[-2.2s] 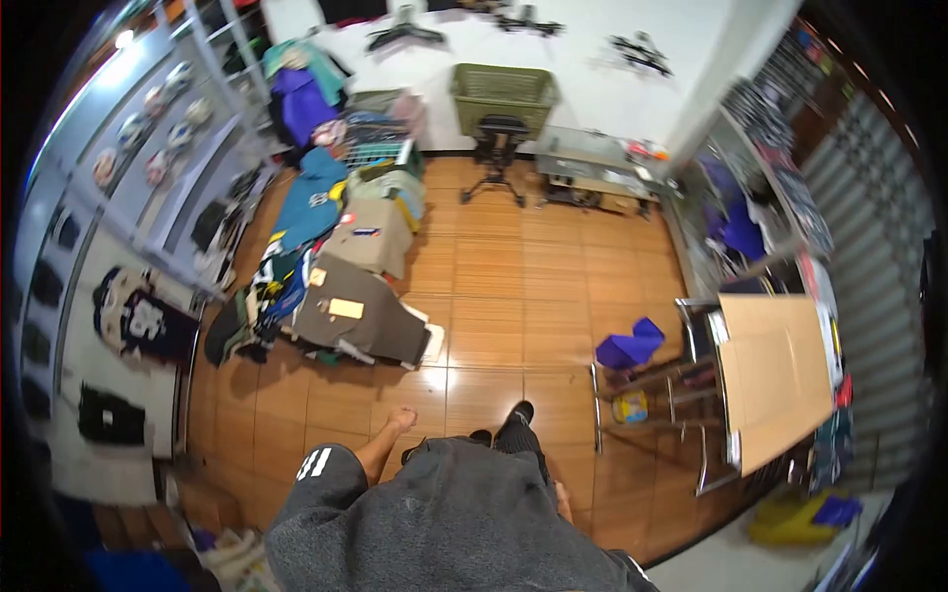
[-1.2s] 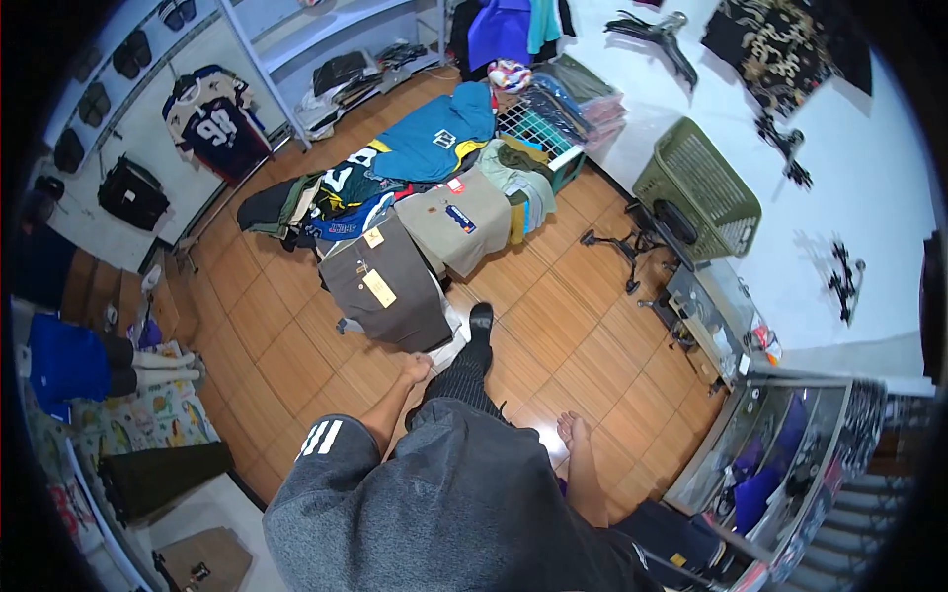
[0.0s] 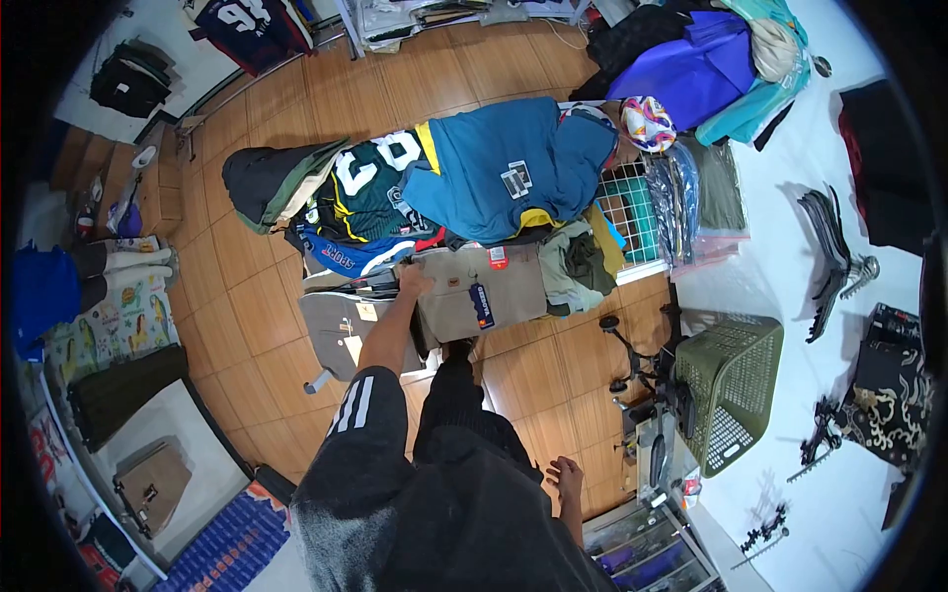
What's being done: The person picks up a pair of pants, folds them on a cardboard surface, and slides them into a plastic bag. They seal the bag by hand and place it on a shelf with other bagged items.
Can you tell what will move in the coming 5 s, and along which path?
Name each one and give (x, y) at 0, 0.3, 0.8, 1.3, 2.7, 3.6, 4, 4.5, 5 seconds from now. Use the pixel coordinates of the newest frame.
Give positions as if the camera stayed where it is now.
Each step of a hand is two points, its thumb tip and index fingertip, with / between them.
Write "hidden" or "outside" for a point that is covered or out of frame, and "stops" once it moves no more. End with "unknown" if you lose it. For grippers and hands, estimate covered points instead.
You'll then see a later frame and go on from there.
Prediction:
khaki pants: (481, 292) (484, 289) (507, 329) (538, 461) outside outside outside outside outside
left hand: (433, 280)/(421, 264) (445, 283)/(437, 273) (493, 368)/(478, 371) (549, 511)/(546, 506) outside outside outside outside outside
right hand: (560, 458)/(558, 457) (568, 445)/(566, 444) (582, 424)/(579, 420) (588, 407)/(584, 398) outside outside outside outside outside

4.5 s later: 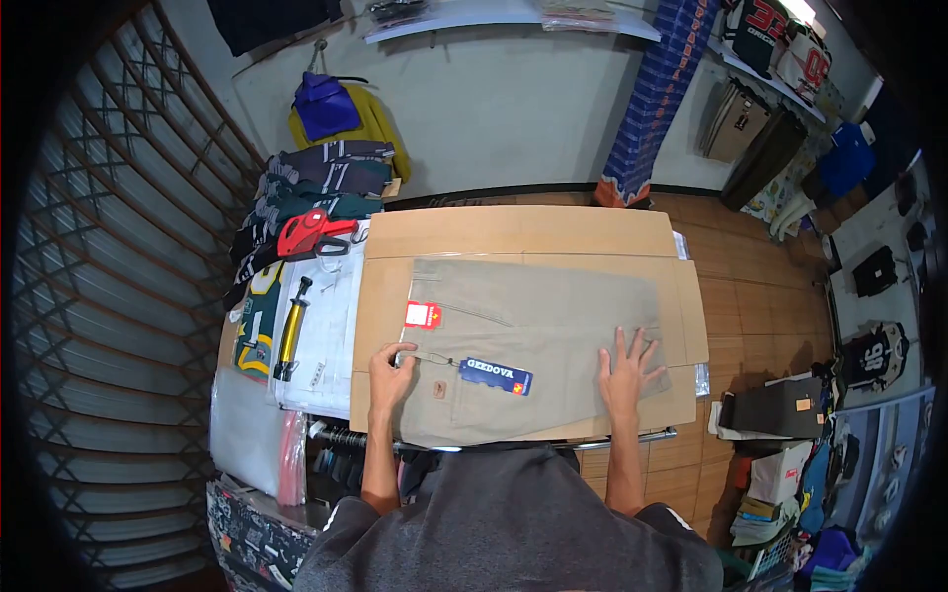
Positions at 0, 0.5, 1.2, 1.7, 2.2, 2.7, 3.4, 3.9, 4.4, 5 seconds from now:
khaki pants: (526, 348) (513, 344) (514, 342) (520, 344) (513, 335) (423, 407) (423, 407) (448, 341) (441, 335) (441, 314)
cardboard folding board: (530, 318) (530, 318) (530, 318) (533, 315) (561, 304) (499, 310) (539, 306) (529, 318) stops
left hand: (408, 361)/(411, 350) (395, 360)/(397, 348) (403, 358)/(402, 345) (402, 360)/(400, 349) (379, 363)/(374, 347) (355, 383)/(350, 370) (408, 368)/(392, 350) (479, 378)/(435, 342) (458, 335)/(410, 310) (479, 304)/(444, 266)
right hand: (603, 354)/(621, 329) (588, 345)/(604, 320) (648, 337)/(674, 321) (722, 353)/(730, 353) (641, 353)/(616, 326) (478, 378)/(487, 338) (533, 377)/(538, 394) (480, 314)/(479, 294) (482, 342)/(491, 314) (479, 388)/(483, 354)

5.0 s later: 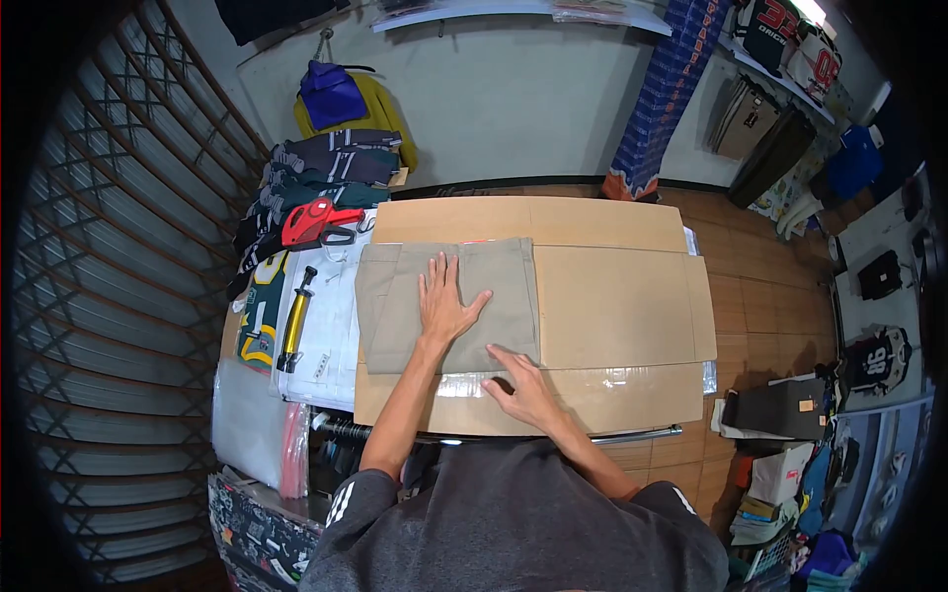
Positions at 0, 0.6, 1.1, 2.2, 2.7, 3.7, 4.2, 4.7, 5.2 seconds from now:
clear plastic bag with red strip: hidden hidden hidden hidden (255, 429) (250, 423) (406, 344) (647, 285) (723, 280)
left hand: (488, 296)/(452, 257) (482, 293)/(453, 256) (323, 384)/(315, 378) (297, 440)/(290, 439) (293, 439)/(290, 440) (258, 453)/(261, 455) (441, 338)/(419, 330) (672, 357)/(667, 337) (684, 328)/(690, 320)
right hand: (487, 381)/(491, 347) (485, 338)/(484, 308) (472, 332)/(475, 298) unknown

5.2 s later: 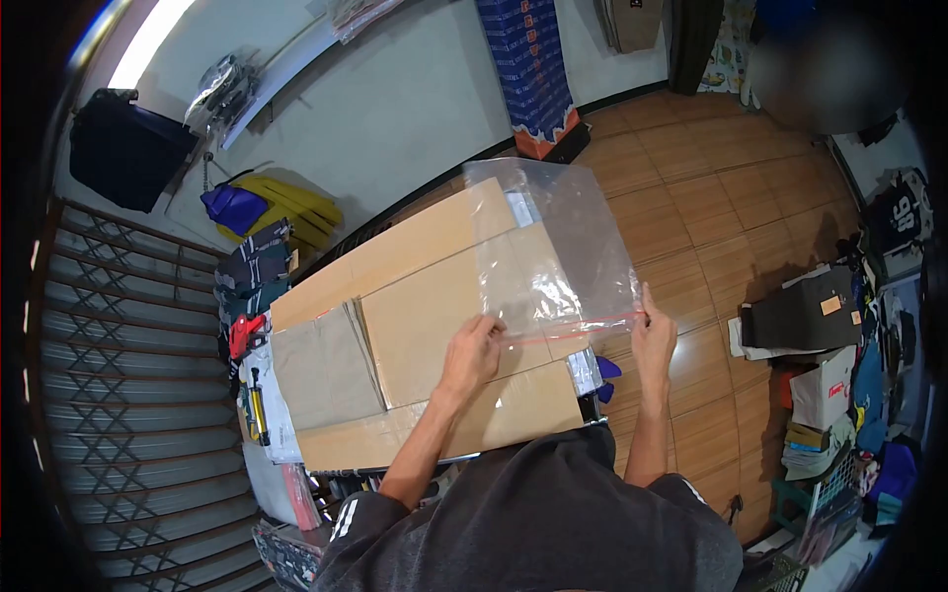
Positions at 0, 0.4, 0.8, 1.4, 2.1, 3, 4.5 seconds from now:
khaki pants: (326, 366) (326, 366) (326, 366) (326, 366) (326, 366) (326, 366) (357, 351)
clear plastic bag with red strip: (548, 252) (600, 255) (590, 263) (552, 282) (496, 313) (449, 330) (456, 332)
left hand: (492, 341)/(499, 328) (536, 219)/(532, 213) (546, 209)/(541, 205) (494, 235)/(492, 232) (393, 285)/(395, 279) (355, 353)/(342, 324) (398, 421)/(389, 387)
right hand: (638, 306)/(645, 285) (636, 312)/(647, 295) (609, 324)/(623, 309) (557, 369)/(569, 362) (437, 404)/(447, 403) (402, 371)/(410, 368) (422, 410)/(430, 396)

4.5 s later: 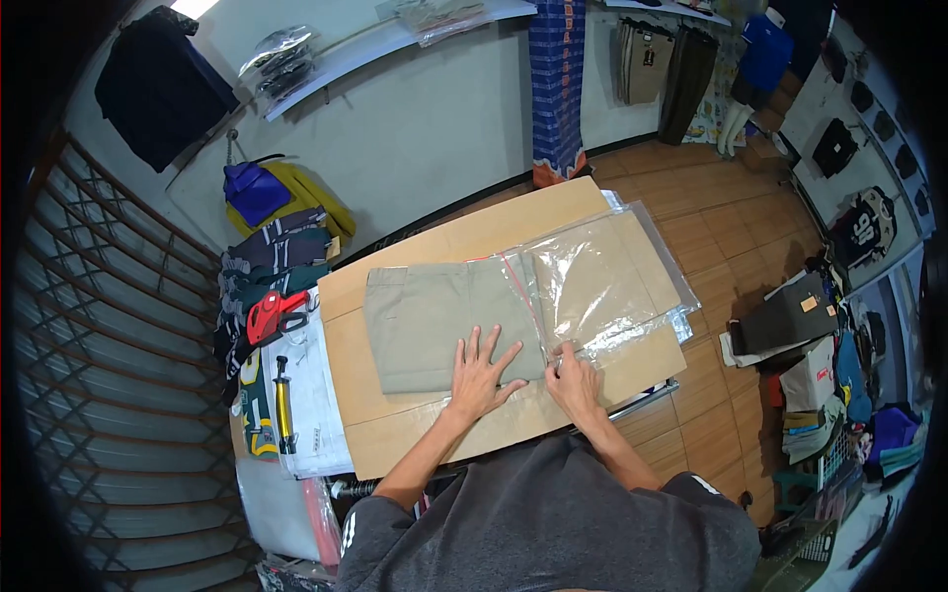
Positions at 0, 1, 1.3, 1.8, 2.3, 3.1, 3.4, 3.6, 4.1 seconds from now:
khaki pants: (452, 323) (456, 321) (456, 318) (461, 317) (493, 309) (495, 307) (514, 306) (526, 304) (523, 307)
left hand: (524, 384)/(521, 344) (525, 362)/(517, 330) (504, 352)/(489, 320) (433, 357)/(418, 344) (479, 364)/(466, 348) (493, 365)/(474, 339) (508, 357)/(491, 332) (515, 350)/(496, 324) (485, 385)/(472, 331)
right hand: (552, 368)/(560, 352) (544, 368)/(553, 366) (544, 367)/(550, 367) (542, 365)/(549, 366) (541, 360)/(547, 362) (538, 356)/(544, 356) (538, 361)/(544, 361) stops

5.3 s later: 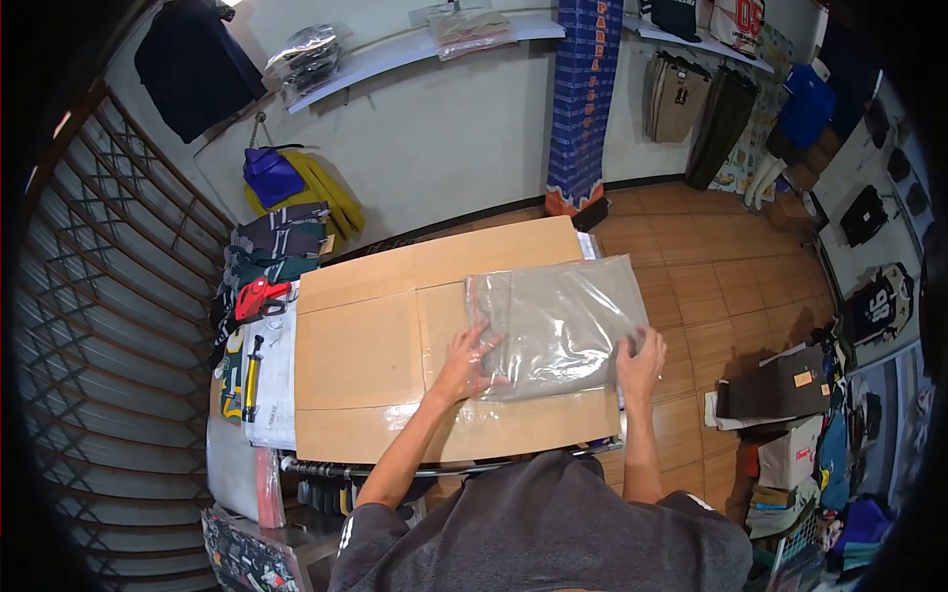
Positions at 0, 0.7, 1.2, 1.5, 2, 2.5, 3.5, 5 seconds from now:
khaki pants: (558, 329) (562, 326) (624, 313) (695, 283) (646, 276) (528, 343) stops
clear plastic bag with red strip: (558, 329) (561, 325) (624, 312) (696, 282) (646, 278) (528, 351) (530, 354) (526, 366)
left hand: (504, 382)/(501, 337) (484, 352)/(484, 334) (477, 343)/(476, 333) (480, 342)/(477, 331) (542, 367)/(515, 333) (495, 434)/(476, 424) (484, 438)/(480, 422) (472, 438)/(461, 423)
right hand: (631, 333)/(647, 325) (623, 320)/(623, 318) (685, 301)/(687, 294) (749, 271)/(750, 262) (731, 266)/(724, 242) (511, 274)/(501, 250) (523, 458)/(519, 437) (494, 448)/(491, 426)

